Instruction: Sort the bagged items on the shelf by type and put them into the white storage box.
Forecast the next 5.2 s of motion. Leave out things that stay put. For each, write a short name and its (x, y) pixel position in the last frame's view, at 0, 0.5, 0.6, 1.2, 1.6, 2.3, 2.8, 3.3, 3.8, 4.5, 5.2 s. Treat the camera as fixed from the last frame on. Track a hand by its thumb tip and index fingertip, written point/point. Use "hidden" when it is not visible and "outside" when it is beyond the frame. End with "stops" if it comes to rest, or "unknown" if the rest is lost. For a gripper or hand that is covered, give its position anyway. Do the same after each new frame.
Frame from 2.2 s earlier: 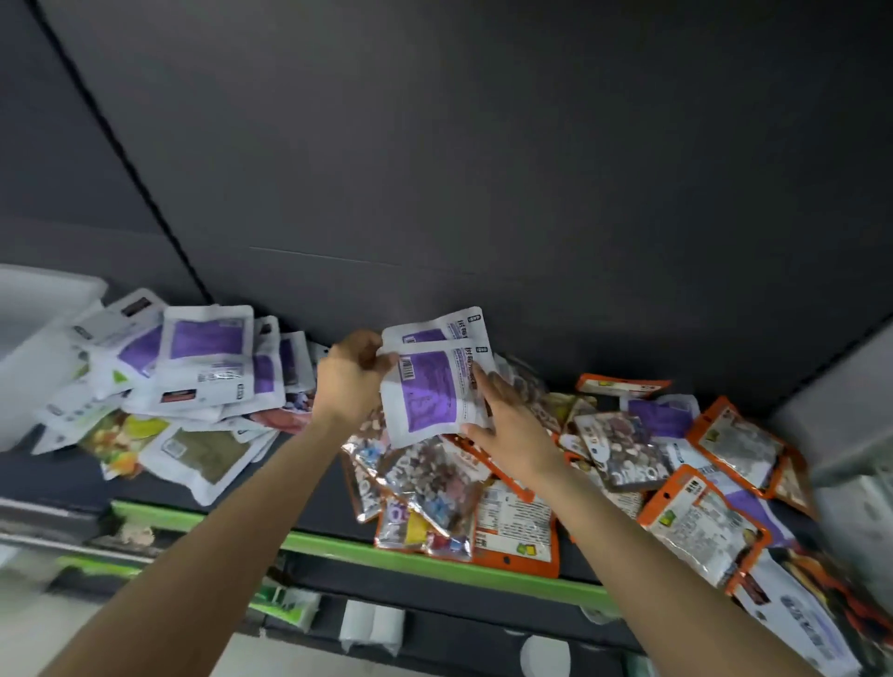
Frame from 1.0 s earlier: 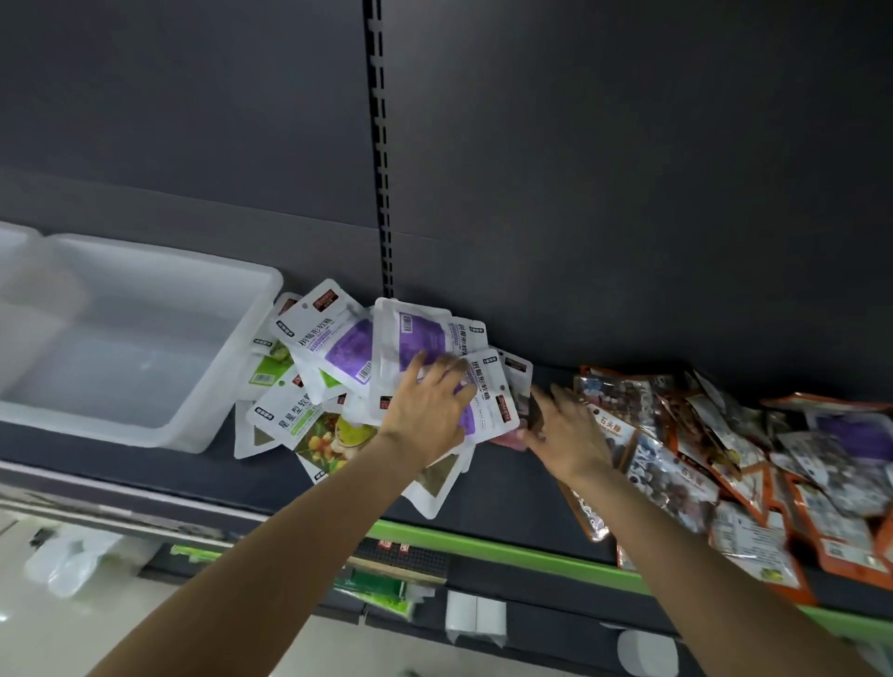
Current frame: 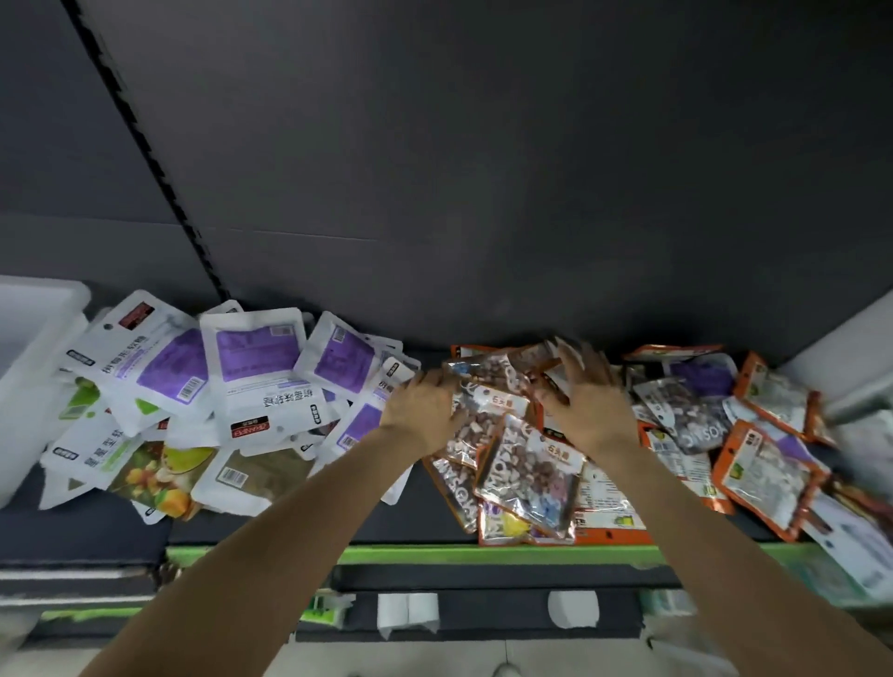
clear bag of yellow and colorful candy: (519, 525) (519, 525) (519, 525) (519, 525) (519, 525) (504, 487) (472, 486) (489, 498) (484, 497) stops
brown Mosaic candy bag: (530, 472) (530, 472) (530, 472) (523, 466) (500, 430) (447, 395) (418, 394) (443, 408) stops
brown Mosaic candy bag: (684, 413) (684, 413) (684, 413) (684, 413) (684, 413) (684, 413) (684, 413) (684, 413) (691, 404) (635, 369) (732, 397)
left hand: (465, 400)/(454, 367) (516, 412)/(492, 363) (521, 415)/(502, 366) (533, 451)/(515, 371) (493, 414)/(518, 371) (534, 436)/(549, 385) (523, 445)/(514, 377) (540, 457)/(541, 387) (576, 421)/(585, 354) (529, 369)/(572, 349) (580, 450)/(590, 364)
right hand: (537, 384)/(558, 340) (570, 423)/(577, 389) (577, 421)/(581, 386) (560, 415)/(573, 376) (614, 393)/(584, 337) (611, 389)/(582, 343) (624, 383)/(599, 336) (616, 389)/(585, 347) (608, 411)/(611, 380) (614, 396)/(615, 370) (644, 415)/(648, 376)

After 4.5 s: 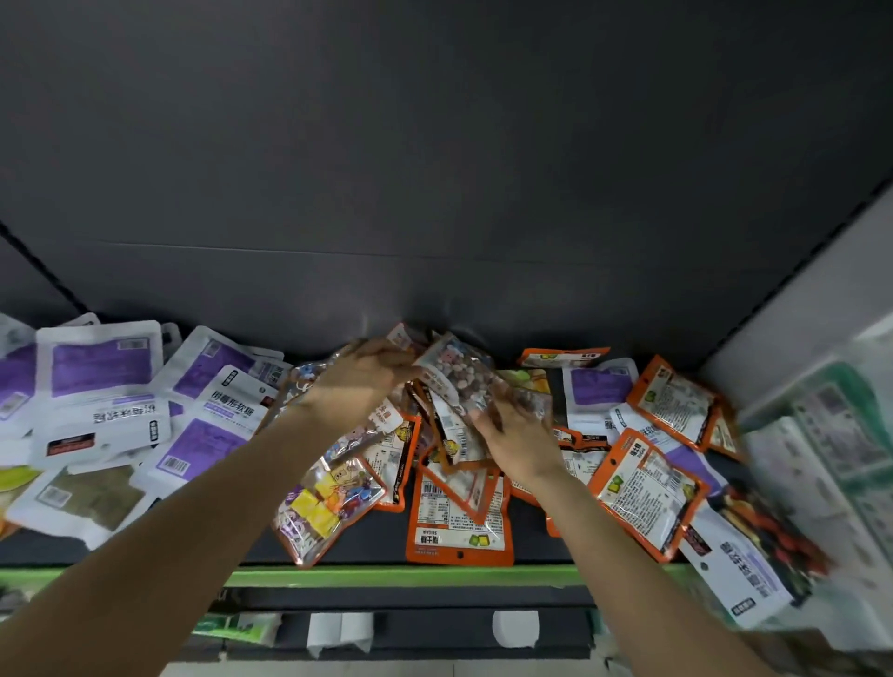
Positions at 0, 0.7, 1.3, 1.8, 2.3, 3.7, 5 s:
green fruit-picture pouch: (526, 381) (526, 381) (526, 376) (528, 345) (371, 363) (215, 399) (215, 399)
brown Mosaic candy bag: (467, 377) (499, 409) (499, 409) (499, 409) hidden hidden hidden
left hand: (376, 379)/(429, 356) (436, 465)/(454, 372) (435, 466)/(453, 373) (452, 458)/(461, 375) (343, 321)/(341, 325) (423, 418)/(421, 349) (574, 407)/(553, 402)
right hand: (472, 406)/(489, 377) (523, 425)/(537, 383) (542, 378)/(537, 378) (547, 342)/(538, 336) (394, 314)/(393, 306) (477, 408)/(500, 360) (626, 421)/(644, 388)

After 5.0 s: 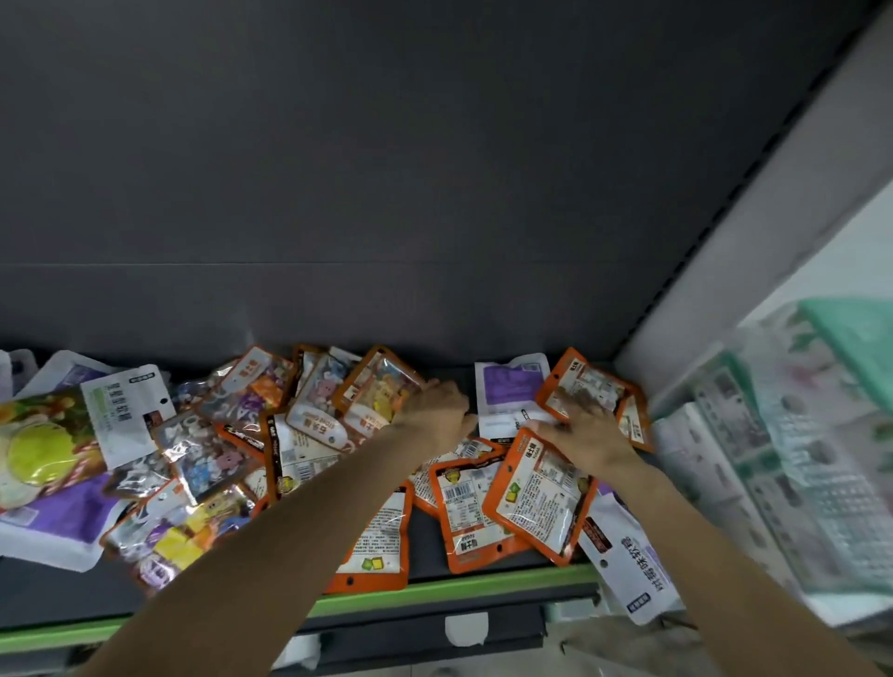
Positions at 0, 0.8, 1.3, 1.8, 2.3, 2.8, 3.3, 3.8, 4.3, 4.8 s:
white and purple pouch: hidden (522, 414) (488, 398) (472, 411) (460, 412) (474, 441) (448, 429) (521, 367) (525, 411) hidden
berry pouch with green picture: (512, 391) (495, 358) (465, 331) (455, 349) (474, 336) (473, 391) (473, 368) (535, 358) (475, 377) (470, 386)
berry pouch with dark picture: (631, 551) (631, 551) (631, 551) (631, 551) (631, 551) (631, 551) (631, 551) (631, 551) (631, 551) (627, 527)
left hand: (476, 411)/(460, 405) (479, 384)/(466, 358) (442, 344)/(436, 331) (442, 354)/(442, 350) (415, 355)/(432, 353) (431, 398)/(413, 368) (428, 333)/(430, 326) (514, 366)/(521, 356) (524, 411)/(528, 398) (518, 421)/(524, 410)
right hand: (531, 420)/(554, 383) (515, 467)/(555, 387) (516, 462)/(552, 384) (467, 449)/(487, 382) (467, 444)/(477, 392) (540, 426)/(548, 385) (541, 430)/(558, 386) (587, 413)/(596, 397) (596, 452)/(612, 415) (576, 487)/(612, 437)

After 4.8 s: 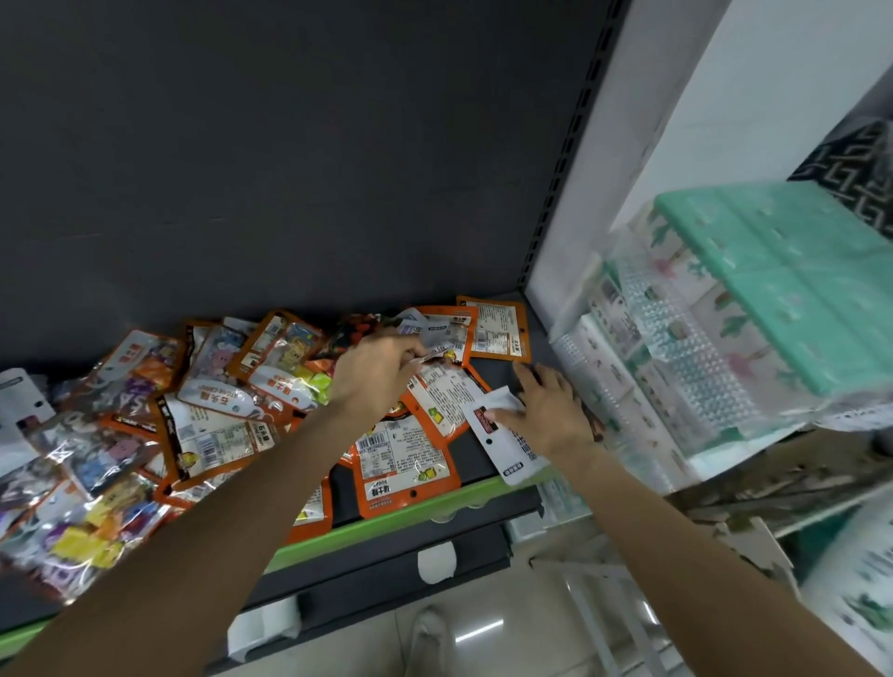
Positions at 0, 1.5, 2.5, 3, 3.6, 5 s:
green fruit-picture pouch: (17, 419) hidden outside outside outside outside
berry pouch with green picture: (374, 332) outside outside stops
berry pouch with dark picture: (519, 430) outside outside outside outside outside
clear bag of yellow and colorful candy: (87, 537) (87, 537) (87, 537) (138, 543) (175, 532) (286, 507)
brown Mosaic candy bag: (87, 454) hidden hidden (40, 462) hidden (221, 433)
left hand: (419, 357)/(425, 346) outside outside outside outside (220, 465)/(171, 378)
right hand: (488, 409)/(519, 358) outside outside (47, 503)/(69, 415) (17, 535)/(30, 426) (277, 422)/(274, 352)

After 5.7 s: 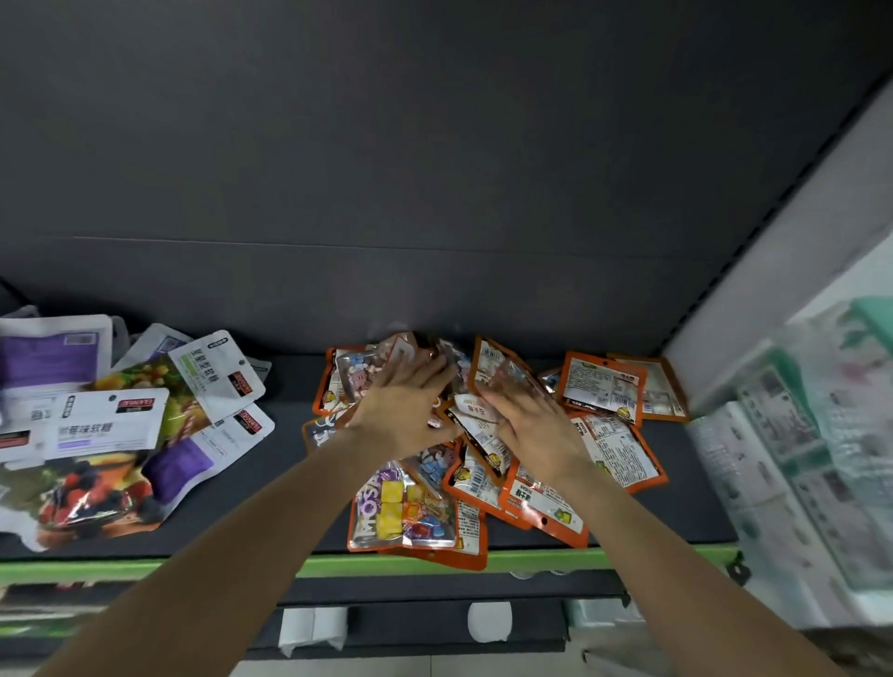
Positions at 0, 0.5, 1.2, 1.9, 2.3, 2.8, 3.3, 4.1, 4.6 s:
clear brown candy bag: hidden (469, 356) (475, 332) (477, 349) (518, 364) stops
silver-brown Mosaic candy bag: hidden hidden hidden (575, 434) (589, 443) (581, 428) (629, 434) (641, 452) (641, 452)
orange-edged bag of colorful candy: (481, 482) (481, 482) (481, 482) (481, 482) (481, 482) (481, 482) (481, 482) (499, 484) (506, 405)
left hand: (460, 422)/(455, 352) (465, 375)/(459, 349) (416, 320)/(431, 279) (497, 394)/(471, 352) (556, 396)/(589, 377) (515, 454)/(490, 371) (503, 475)/(509, 417) (530, 468)/(502, 390) (469, 378)/(472, 382)
right hand: (497, 421)/(481, 370) (538, 425)/(570, 377) (538, 407)/(545, 354) (568, 437)/(589, 392) (612, 413)/(615, 382) (585, 441)/(596, 390) (536, 446)/(551, 400) (565, 424)/(580, 373) (549, 433)/(557, 395)

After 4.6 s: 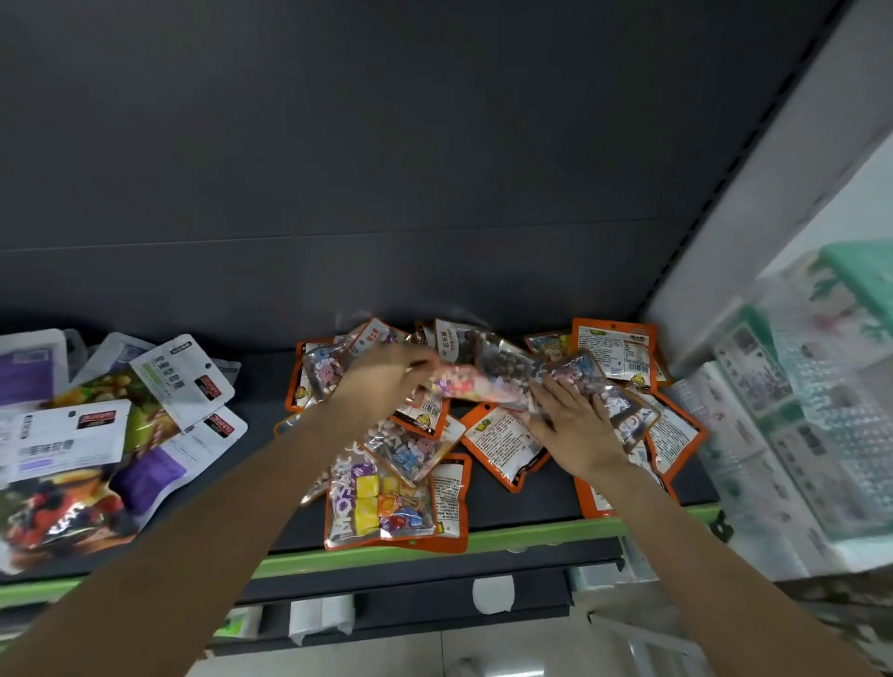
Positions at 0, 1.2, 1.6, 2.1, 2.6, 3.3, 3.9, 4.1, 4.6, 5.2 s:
berry pouch with dark picture: (64, 477) (64, 477) (64, 477) (64, 477) (64, 477) (64, 477) (64, 477) (64, 477) (80, 481) (144, 506)
clear bag of yellow and colorful candy: (377, 505) (377, 505) (377, 505) (377, 505) (377, 505) (349, 498) (382, 508) (385, 512) (316, 509) hidden
brown Mosaic candy bag: (407, 447) hidden (368, 427) (299, 412) (287, 390) (330, 374) (347, 401) stops
orange-edged bag of colorful candy: (474, 387) (541, 375) (541, 375) (541, 375) (541, 375) (541, 375) (541, 375) (541, 375) hidden hidden
left hand: (436, 362)/(441, 366) (397, 422)/(382, 356) (350, 421)/(323, 379) (295, 424)/(264, 410) (287, 426)/(239, 398) (305, 439)/(267, 415) (323, 387)/(324, 380) (307, 396)/(318, 388) outside outside
right hand: (524, 411)/(532, 371) (448, 404)/(447, 364) (411, 437)/(413, 372) (386, 455)/(391, 382) (396, 453)/(368, 389) (312, 473)/(305, 390) (365, 449)/(365, 353) (371, 450)/(368, 363) (13, 474)/(6, 385) (37, 489)/(20, 396)

